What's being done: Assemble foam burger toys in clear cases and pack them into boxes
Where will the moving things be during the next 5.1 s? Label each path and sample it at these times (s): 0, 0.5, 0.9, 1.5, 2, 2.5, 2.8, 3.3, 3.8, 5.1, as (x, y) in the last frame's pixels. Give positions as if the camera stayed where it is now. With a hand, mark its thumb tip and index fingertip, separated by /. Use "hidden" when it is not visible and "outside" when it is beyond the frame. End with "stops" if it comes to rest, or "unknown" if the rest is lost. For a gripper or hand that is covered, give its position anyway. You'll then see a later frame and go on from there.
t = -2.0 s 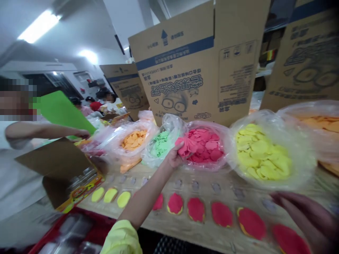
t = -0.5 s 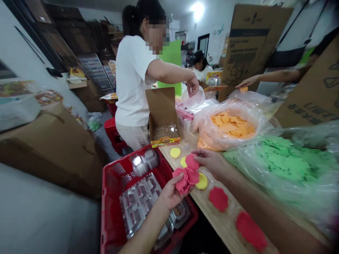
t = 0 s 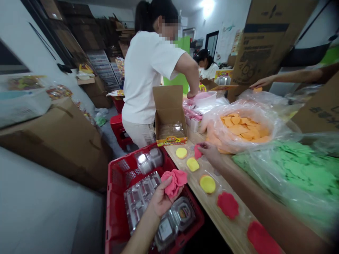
bunch of red foam slices: (174, 182) (169, 190) (171, 185) (180, 173) (176, 182) (179, 182) (189, 181) (193, 183) (185, 186) (211, 182)
red foam tomato slice: (198, 151) (179, 152) stops
red foam tomato slice: hidden hidden hidden (190, 163) (191, 155) (192, 162) stops
red foam tomato slice: hidden hidden hidden hidden hidden hidden hidden (205, 167) (207, 178) hidden
left hand: (172, 179)/(174, 175) (167, 188)/(169, 186) (168, 180)/(170, 177) (181, 167)/(183, 166) (177, 177)/(180, 174) (178, 178)/(181, 176) (185, 172)/(191, 171) (189, 173)/(193, 170) (182, 176)/(185, 172) (204, 169)/(214, 170)
right hand: (198, 148)/(197, 146) (182, 147)/(181, 147) (185, 148)/(184, 148) (189, 158)/(188, 160) (192, 158)/(193, 161) (193, 169)/(193, 167) (191, 168)/(190, 173) (209, 164)/(208, 164) (208, 174)/(206, 173) (314, 206)/(301, 202)

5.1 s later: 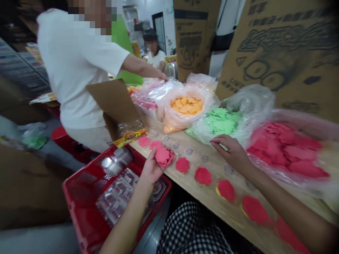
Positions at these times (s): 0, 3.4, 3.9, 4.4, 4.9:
bunch of orange foam slices: hidden (182, 102) (181, 97) (176, 105) (168, 137)
left hand: (156, 149)/(165, 147) (184, 99)/(185, 99) (186, 92)/(183, 91) (176, 99)/(178, 100) (162, 132)/(170, 130)

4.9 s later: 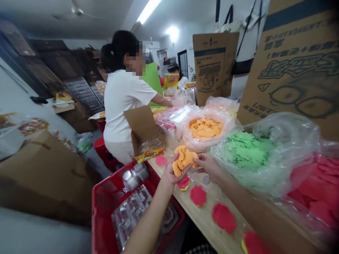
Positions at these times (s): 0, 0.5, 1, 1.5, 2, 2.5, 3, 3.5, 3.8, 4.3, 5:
bunch of orange foam slices: (184, 160) (170, 171) (150, 192) (149, 189) (159, 175) (199, 124) hidden hidden hidden hidden hidden
orange foam slice: hidden (184, 155) (162, 151) (158, 160) (164, 152) hidden hidden hidden hidden hidden hidden
left hand: (179, 153)/(186, 153) (164, 164)/(171, 162) (143, 185)/(150, 179) (144, 183)/(150, 178) (155, 169)/(160, 165) (199, 110)/(199, 116) (246, 136)/(246, 133) (267, 155)/(255, 153) (265, 163)/(259, 156) (258, 168)/(256, 159) (273, 169)/(267, 165)
right hand: (193, 159)/(194, 158) (185, 156)/(185, 155) (165, 153)/(164, 153) (163, 163)/(161, 164) (166, 150)/(165, 150) (227, 124)/(223, 121) (282, 160)/(279, 162) (278, 157)/(277, 160) (280, 160)/(277, 161) (284, 164)/(280, 164) (286, 165)/(285, 169)

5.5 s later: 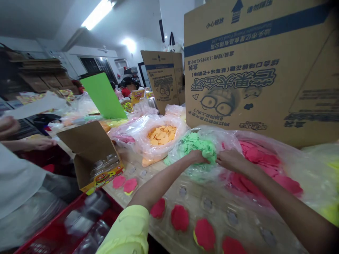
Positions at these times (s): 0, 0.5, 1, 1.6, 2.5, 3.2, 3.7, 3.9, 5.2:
bunch of green foam lettuce pieces: (206, 155) (207, 154) (193, 144) (196, 143) (175, 164) (102, 238) (102, 224) (107, 215) (122, 217)
green foam lettuce piece: hidden hidden hidden hidden (164, 140) (111, 183) (119, 182) stops
right hand: (217, 160)/(220, 163) (217, 159)/(220, 162) (202, 139)/(200, 141) (202, 139)/(200, 140) (163, 136)/(164, 135) (112, 178)/(112, 174) (117, 179)/(115, 178) (105, 188)/(113, 192) (126, 190)/(127, 192)

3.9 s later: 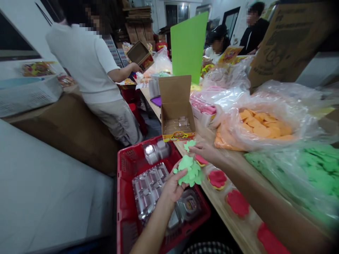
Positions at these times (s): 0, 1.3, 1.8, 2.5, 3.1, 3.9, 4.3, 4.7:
bunch of green foam lettuce pieces: (189, 171) (202, 182) (214, 185) (198, 184) (222, 186) (218, 185) (226, 191) (270, 220)
green foam lettuce piece: hidden hidden hidden hidden hidden (239, 192) (243, 202) (243, 202)
left hand: (186, 170)/(182, 159) (201, 184)/(196, 169) (212, 186)/(207, 171) (198, 187)/(193, 171) (217, 180)/(215, 170) (215, 184)/(210, 172) (222, 186)/(218, 174) (265, 208)/(258, 193)
right hand: (190, 147)/(194, 154) (206, 160)/(205, 162) (214, 169)/(213, 168) (216, 171)/(215, 171) (230, 183)/(227, 176) (243, 207)/(237, 207) (255, 203)/(248, 200) (274, 200)/(273, 202)

